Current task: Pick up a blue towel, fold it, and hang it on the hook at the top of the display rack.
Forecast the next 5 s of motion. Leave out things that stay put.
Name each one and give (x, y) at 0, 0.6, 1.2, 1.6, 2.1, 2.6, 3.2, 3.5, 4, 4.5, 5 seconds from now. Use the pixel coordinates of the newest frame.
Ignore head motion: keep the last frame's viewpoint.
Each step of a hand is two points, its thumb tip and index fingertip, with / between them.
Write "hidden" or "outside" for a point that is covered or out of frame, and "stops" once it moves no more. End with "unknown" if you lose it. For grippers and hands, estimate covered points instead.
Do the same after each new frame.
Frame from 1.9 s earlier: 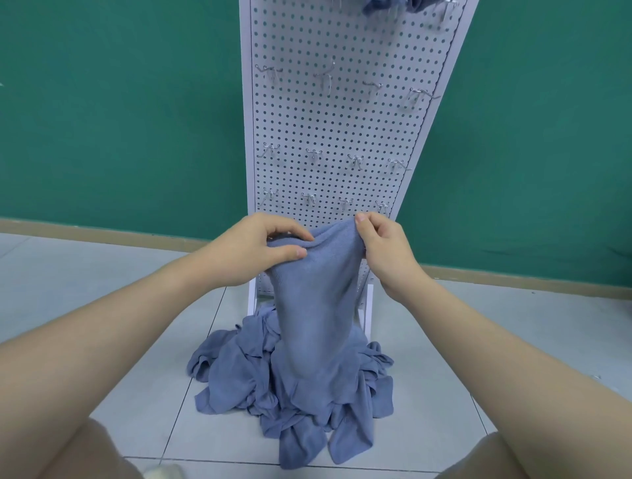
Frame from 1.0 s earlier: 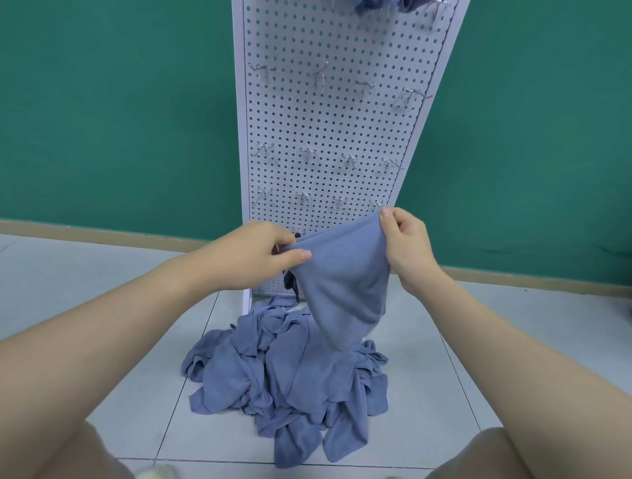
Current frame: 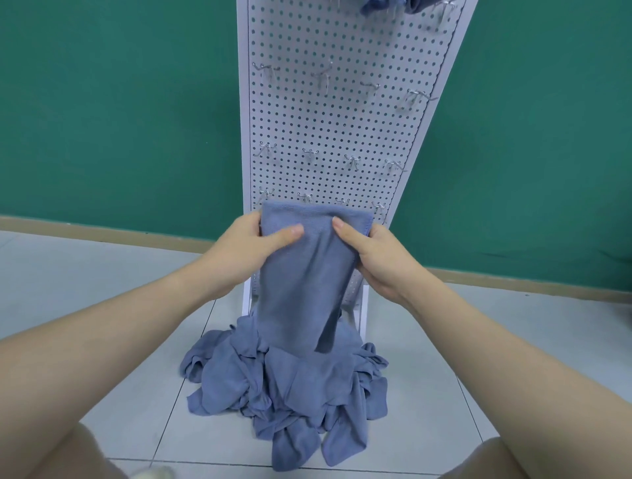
blue towel: (308, 277) (307, 287) (305, 277) (306, 272) (324, 268) (312, 271) (317, 277) (317, 287) (315, 264) (317, 248) (335, 218)
left hand: (298, 229)/(299, 223) (301, 245)/(296, 229) (300, 235)/(299, 241) (303, 231)/(311, 220) (318, 230)/(310, 235) (306, 217)/(321, 227) (310, 222)/(314, 187) (310, 218)/(324, 218) (319, 234)/(319, 225) (322, 249)/(324, 237) (336, 260)/(327, 243)
right hand: (333, 222)/(322, 224) (322, 231)/(316, 235) (314, 224)/(323, 242) (313, 223)/(334, 247) (326, 217)/(341, 239) (322, 202)/(320, 230) (329, 204)/(311, 222) (326, 214)/(307, 222) (324, 201)/(321, 216) (323, 199)/(315, 207) (355, 156)/(348, 166)

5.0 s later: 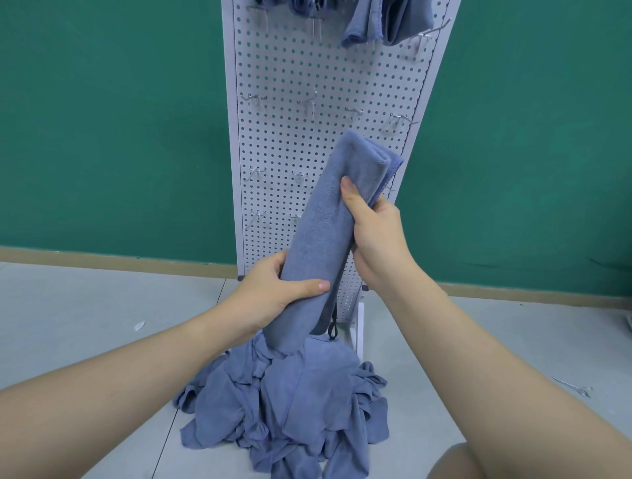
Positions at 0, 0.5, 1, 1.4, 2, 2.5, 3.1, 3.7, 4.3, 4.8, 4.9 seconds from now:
blue towel: (324, 242) (362, 228) (340, 246) (327, 263) (306, 287) (298, 285) (302, 280) (306, 278) (346, 270) (344, 250) (347, 243)
left hand: (327, 284)/(318, 267) (326, 278)/(317, 291) (318, 299)/(304, 286) (340, 267)/(337, 270) (325, 274)/(328, 269) (322, 269)/(326, 261) (311, 251)/(323, 248) (322, 238)/(313, 236) (347, 249)/(348, 219) (338, 241)/(346, 191) (342, 232)/(353, 183)
right hand: (341, 182)/(334, 192) (401, 174)/(395, 181) (363, 200)/(353, 210) (356, 215)/(344, 222) (363, 241)/(362, 250) (337, 283)/(323, 231) (347, 260)/(330, 219) (339, 255)/(316, 251) (361, 246)/(367, 256) (359, 227)/(371, 243) (361, 219)/(375, 235)

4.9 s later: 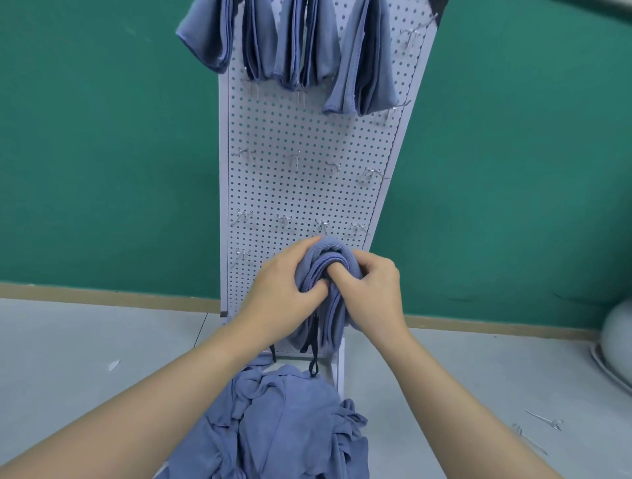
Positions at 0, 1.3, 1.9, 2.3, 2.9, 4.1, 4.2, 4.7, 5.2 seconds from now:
blue towel: (324, 291) outside (441, 13) (431, 36) (433, 46) hidden hidden hidden hidden
blue towel: (288, 427) (288, 427) (288, 427) (288, 427) (288, 427) (288, 427) (288, 427) (284, 426) (286, 410)
left hand: (319, 282)/(329, 238) outside/(429, 2) (413, 5)/outside (407, 34)/(418, 27) (408, 72)/(414, 35) (250, 367)/(257, 340) (241, 389)/(251, 363) (256, 406)/(266, 375) (260, 387)/(257, 381)
right hand: (336, 269)/(348, 285) outside (451, 17)/(439, 14) (434, 40)/(424, 26) (420, 88)/(416, 101) (299, 339)/(295, 334) (294, 362)/(289, 358) (285, 397)/(295, 384) (300, 388)/(302, 385)

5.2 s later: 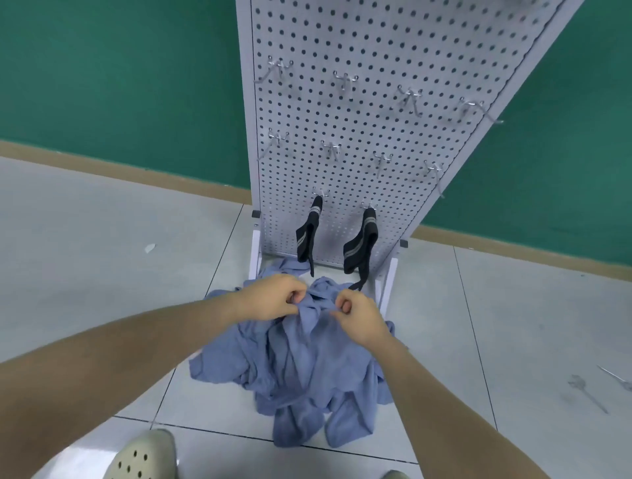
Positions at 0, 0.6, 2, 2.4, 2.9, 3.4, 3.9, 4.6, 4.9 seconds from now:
blue towel: (321, 341) (315, 296) (284, 389) (290, 414) (260, 384) (297, 388) (289, 388) (300, 376) (299, 375)
left hand: (293, 308)/(289, 304) (318, 128)/(290, 133) (287, 306)/(296, 283) (249, 349)/(252, 324) (243, 339)/(234, 317) (257, 284)/(238, 249) (256, 292)/(250, 326) (279, 266)/(278, 277) (292, 265)/(304, 251)
right hand: (340, 315)/(342, 315) (381, 225)/(388, 229) (334, 270)/(317, 273) (303, 334)/(343, 341) (322, 298)/(299, 292) (286, 306)/(325, 317) (299, 272)/(331, 301) (336, 253)/(360, 287) (331, 252)/(349, 281)

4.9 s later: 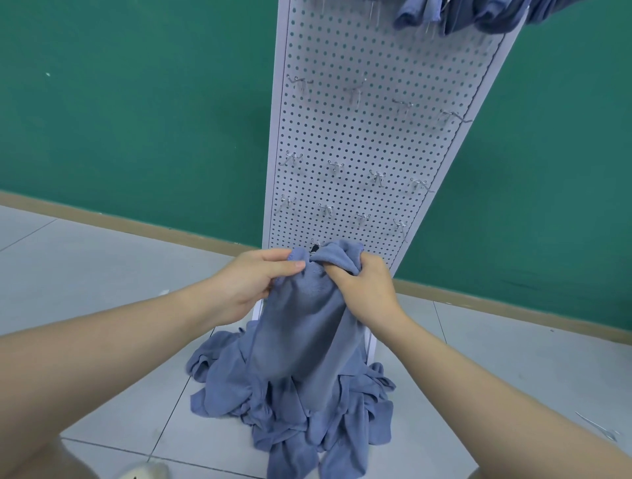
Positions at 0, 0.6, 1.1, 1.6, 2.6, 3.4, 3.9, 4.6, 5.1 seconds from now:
blue towel: (308, 324) (308, 320) (305, 304) (294, 297) (320, 271) (317, 281) (312, 286) (301, 294) (308, 295)
left hand: (302, 268)/(310, 261) (299, 251)/(304, 264) (254, 234)/(263, 243) (238, 222)/(247, 235) (256, 227)/(259, 202) (258, 223)/(270, 223) (246, 205)/(260, 204) (239, 209)/(247, 219) (237, 226)/(248, 225)
right hand: (327, 260)/(339, 281) (331, 258)/(342, 273) (352, 267)/(366, 290) (384, 256)/(377, 267) (415, 213)/(405, 237) (410, 241)/(397, 242) (411, 242)/(397, 231) (385, 240)/(377, 254) (397, 235)/(387, 253)

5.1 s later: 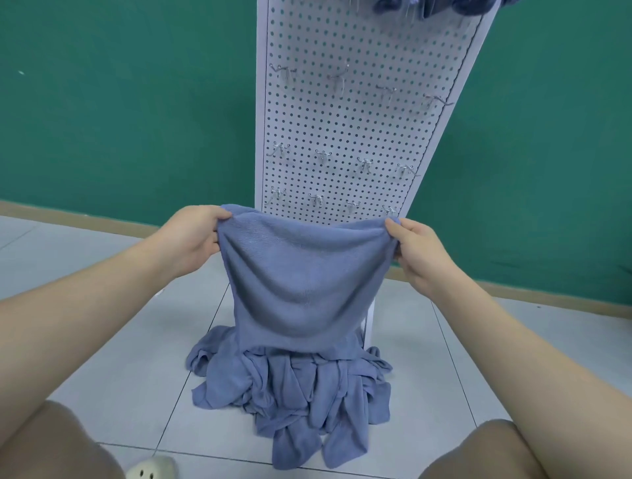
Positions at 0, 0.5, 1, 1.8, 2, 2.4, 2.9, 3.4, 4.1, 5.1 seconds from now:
blue towel: (302, 281) (298, 261) (300, 266) (307, 264) (306, 263) (309, 270) (303, 273) (326, 295) (299, 294) (293, 319)
left hand: (228, 217)/(240, 216) (229, 196)/(218, 200) (228, 186)/(229, 204) (234, 197)/(234, 201) (229, 193)/(229, 204) (229, 195)/(229, 202) (232, 192)/(228, 192) (246, 239)/(250, 243) (222, 227)/(216, 235) (303, 247)/(306, 251)
right hand: (386, 218)/(378, 237) (398, 210)/(393, 234) (400, 210)/(387, 222) (397, 221)/(388, 218) (396, 225)/(389, 219) (399, 224)/(412, 216) (399, 229)/(386, 233) (413, 222)/(399, 238) (384, 256)/(380, 273) (313, 245)/(314, 269)

